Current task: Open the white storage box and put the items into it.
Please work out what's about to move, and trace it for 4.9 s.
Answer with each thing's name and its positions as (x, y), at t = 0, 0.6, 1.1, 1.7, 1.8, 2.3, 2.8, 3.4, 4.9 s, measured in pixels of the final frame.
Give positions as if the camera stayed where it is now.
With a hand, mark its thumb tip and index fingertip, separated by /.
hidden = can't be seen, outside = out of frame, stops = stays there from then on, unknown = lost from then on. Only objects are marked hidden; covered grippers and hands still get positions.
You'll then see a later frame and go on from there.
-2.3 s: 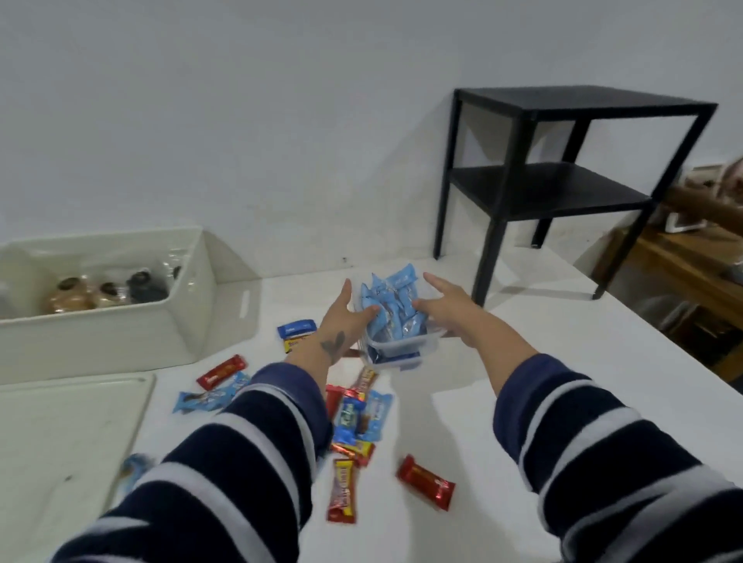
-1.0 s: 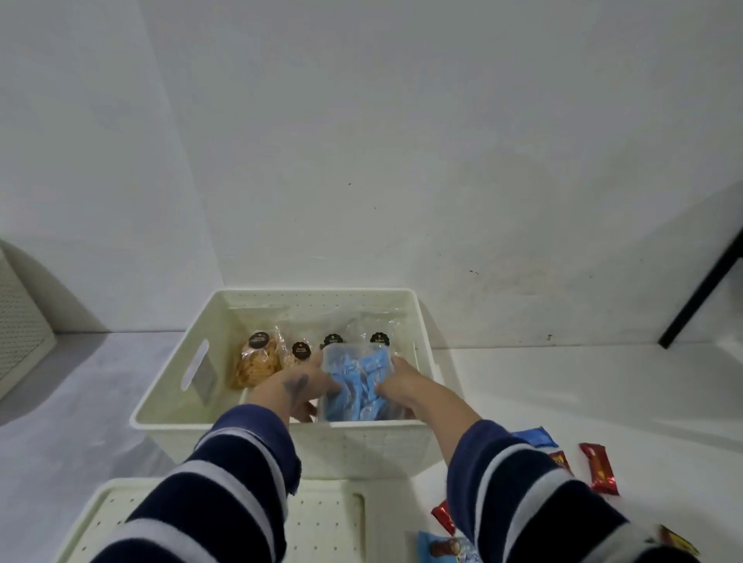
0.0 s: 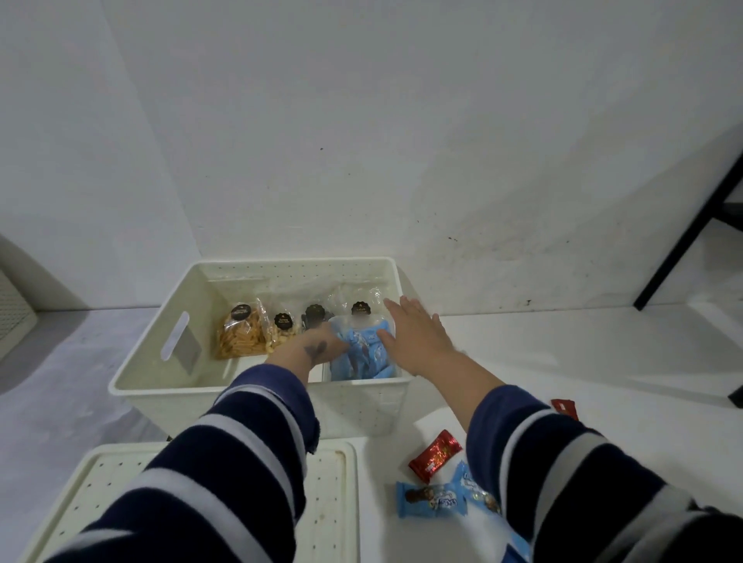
bunch of blue and red snack bars: hidden outside outside outside outside (473, 560) (468, 556) (457, 549) (229, 361)
bunch of red, yellow and blue snack bars: outside outside outside outside outside (553, 541) (535, 529) (563, 493) (283, 360)
left hand: (348, 341)/(338, 326) (498, 399)/(474, 369) outside outside outside outside/(500, 558) outside/(488, 561) outside (241, 350)/(231, 348)
right hand: (380, 326)/(387, 293) (560, 433)/(539, 396) outside outside outside outside/(549, 546) outside/(554, 545) (609, 544)/(604, 513) (238, 350)/(261, 348)

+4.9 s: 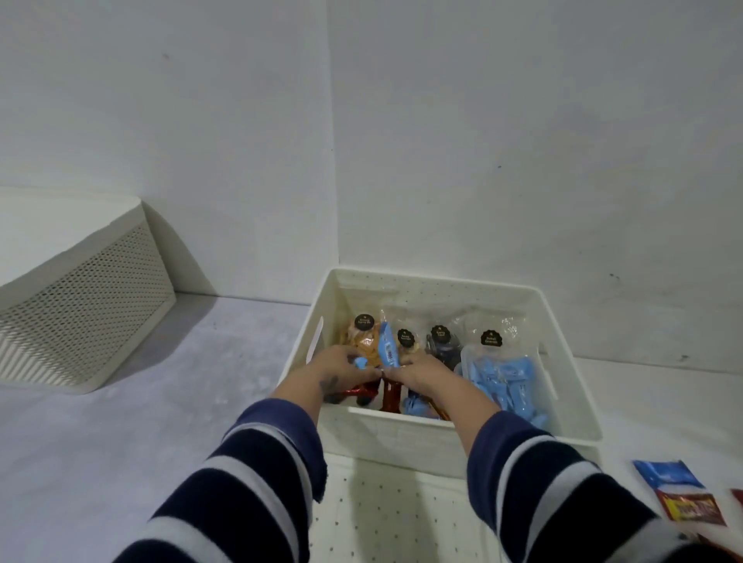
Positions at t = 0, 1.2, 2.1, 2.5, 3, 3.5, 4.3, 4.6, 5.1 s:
bunch of mostly red snack bars: (685, 497) (685, 497) (696, 527) outside (702, 559) outside (676, 552) (665, 546) outside
left hand: (385, 368)/(366, 362) (741, 464)/(704, 437) outside/(599, 516) outside/(606, 542) outside/(612, 553) outside/(625, 540) outside/(652, 557) outside/(626, 556) outside/(624, 562)
right hand: (380, 368)/(393, 366) outside (712, 544)/(685, 500) outside/(707, 526) (691, 521)/(664, 478) outside outside/(679, 533) outside/(678, 530) outside/(702, 557)

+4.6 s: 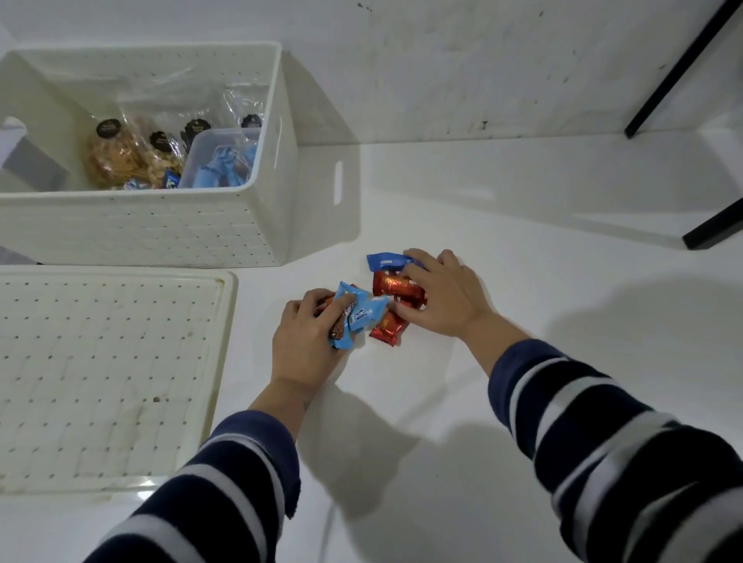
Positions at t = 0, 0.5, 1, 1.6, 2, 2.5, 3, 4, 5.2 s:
white perforated box lid: (84, 374) (84, 374) (84, 374) (84, 374) (84, 374) (84, 374) (84, 374) (30, 390) outside
bunch of mostly light blue snack bars: (353, 313) (339, 320) (318, 311) outside outside outside hidden hidden hidden
bunch of mostly red snack bars: (398, 290) (401, 305) (412, 284) (115, 45) (74, 122) (70, 172) hidden hidden hidden
left hand: (349, 337)/(345, 300) (343, 337)/(333, 303) (331, 320)/(317, 288) (25, 73)/(31, 68) (14, 99)/(29, 115) (37, 146)/(35, 142) outside outside outside
right hand: (393, 301)/(401, 274) (403, 311)/(409, 290) (418, 286)/(422, 278) (173, 66)/(161, 62) (92, 120)/(114, 136) (95, 156)/(118, 174) outside/(25, 231) (95, 420)/(165, 372) outside/(61, 297)

